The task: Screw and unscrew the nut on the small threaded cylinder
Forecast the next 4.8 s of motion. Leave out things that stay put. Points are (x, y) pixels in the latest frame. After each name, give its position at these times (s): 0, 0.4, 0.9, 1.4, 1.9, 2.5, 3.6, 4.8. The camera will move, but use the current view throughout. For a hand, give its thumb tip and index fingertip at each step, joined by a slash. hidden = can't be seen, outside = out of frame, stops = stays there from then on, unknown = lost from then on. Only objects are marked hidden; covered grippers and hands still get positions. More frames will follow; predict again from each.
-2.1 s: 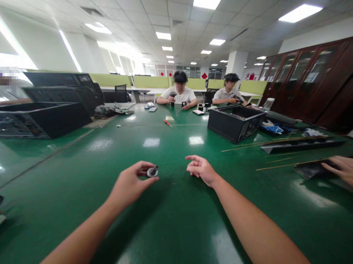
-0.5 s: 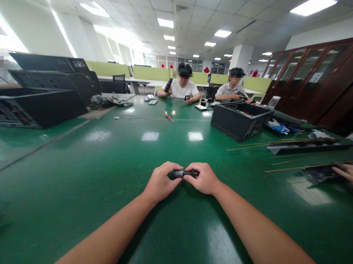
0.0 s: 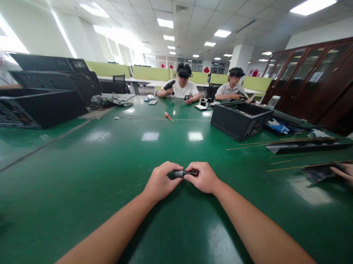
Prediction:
small metal cylinder with threaded shaft: (179, 174) (179, 174) (179, 174) (178, 173) (178, 171) (177, 171) (175, 169) (174, 168)
left hand: (180, 177)/(182, 171) (180, 177)/(182, 171) (180, 176)/(182, 170) (180, 175)/(181, 169) (178, 174)/(180, 168) (177, 173)/(179, 167) (177, 171)/(177, 165) (175, 170)/(176, 164)
right hand: (185, 177)/(186, 176) (185, 177)/(186, 176) (184, 177)/(186, 176) (186, 176)/(186, 175) (187, 175)/(188, 174) (188, 173)/(190, 172) (190, 171)/(192, 171) (191, 170)/(193, 170)

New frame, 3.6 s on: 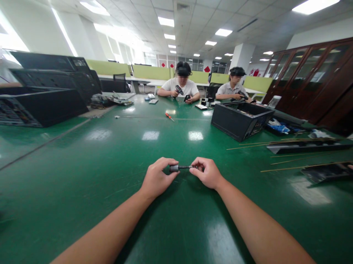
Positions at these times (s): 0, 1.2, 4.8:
right hand: (190, 170)/(192, 170) (191, 169)/(193, 169) (191, 189)/(180, 176)

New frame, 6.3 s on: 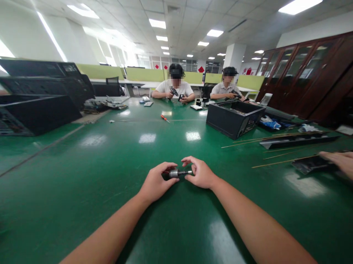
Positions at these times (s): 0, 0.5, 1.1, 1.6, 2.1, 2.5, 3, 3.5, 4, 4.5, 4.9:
left hand: (177, 178)/(178, 168) (177, 176)/(178, 169) (177, 175)/(178, 169) (176, 174)/(177, 167) (175, 175)/(177, 167) (175, 174)/(176, 166) stops
right hand: (187, 178)/(182, 163) (184, 178)/(182, 170) (181, 175)/(180, 173) (182, 174)/(181, 172) (183, 174)/(183, 173) (183, 173)/(183, 172) (183, 173)/(183, 172) (183, 172)/(183, 171) (184, 171)/(184, 170) (184, 170)/(185, 169) (186, 169)/(186, 169)

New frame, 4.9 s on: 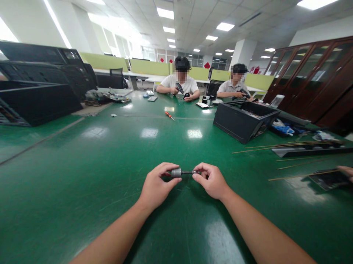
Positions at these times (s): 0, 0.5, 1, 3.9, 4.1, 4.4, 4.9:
small metal cylinder with threaded shaft: (177, 173) (177, 172) (177, 173) hidden hidden hidden (117, 192)
right hand: (194, 176)/(193, 175) (195, 175)/(195, 174) (195, 174)/(196, 173) (194, 183)/(185, 179) (194, 184)/(185, 180) (193, 183)/(185, 180) (194, 179)/(188, 169)

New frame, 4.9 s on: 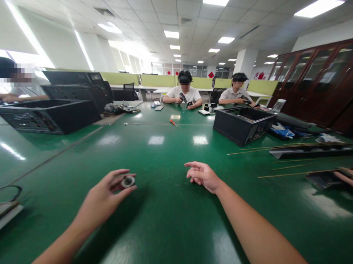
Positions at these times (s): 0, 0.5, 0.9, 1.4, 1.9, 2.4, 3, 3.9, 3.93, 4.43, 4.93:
small metal cylinder with threaded shaft: (128, 181) (177, 173) (178, 176) (179, 176) (178, 175) (178, 174) (178, 174) (177, 173) (177, 173) (177, 172) (173, 166)
left hand: (146, 182)/(139, 172) (179, 178)/(181, 167) (181, 180)/(182, 173) (183, 180)/(183, 173) (181, 179)/(181, 172) (180, 178)/(181, 171) (180, 178)/(181, 170) (180, 176)/(179, 170) (180, 176)/(179, 170) (179, 176)/(179, 169) (178, 171)/(175, 161)
right hand: (189, 175)/(185, 167) (188, 181)/(186, 168) (186, 181)/(184, 175) (186, 178)/(185, 177) (187, 178)/(186, 176) (186, 178)/(187, 175) (187, 177)/(188, 176) (189, 174)/(190, 174) (190, 175)/(190, 174) (191, 173)/(192, 174) (202, 158)/(200, 164)

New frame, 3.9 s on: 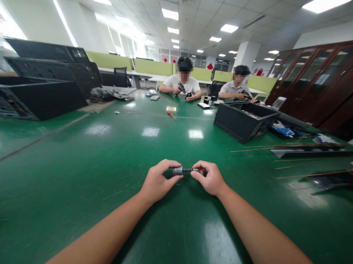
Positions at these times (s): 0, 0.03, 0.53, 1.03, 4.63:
small metal cylinder with threaded shaft: (178, 171) (178, 171) (178, 170) (174, 164) (117, 177)
left hand: (181, 175)/(180, 168) (181, 175)/(180, 168) (181, 174)/(180, 166) (179, 169)/(176, 157) (128, 183)/(121, 171)
right hand: (192, 173)/(192, 173) (192, 173)/(192, 173) (193, 171)/(195, 172) (207, 155)/(204, 161) (197, 167)/(193, 157)

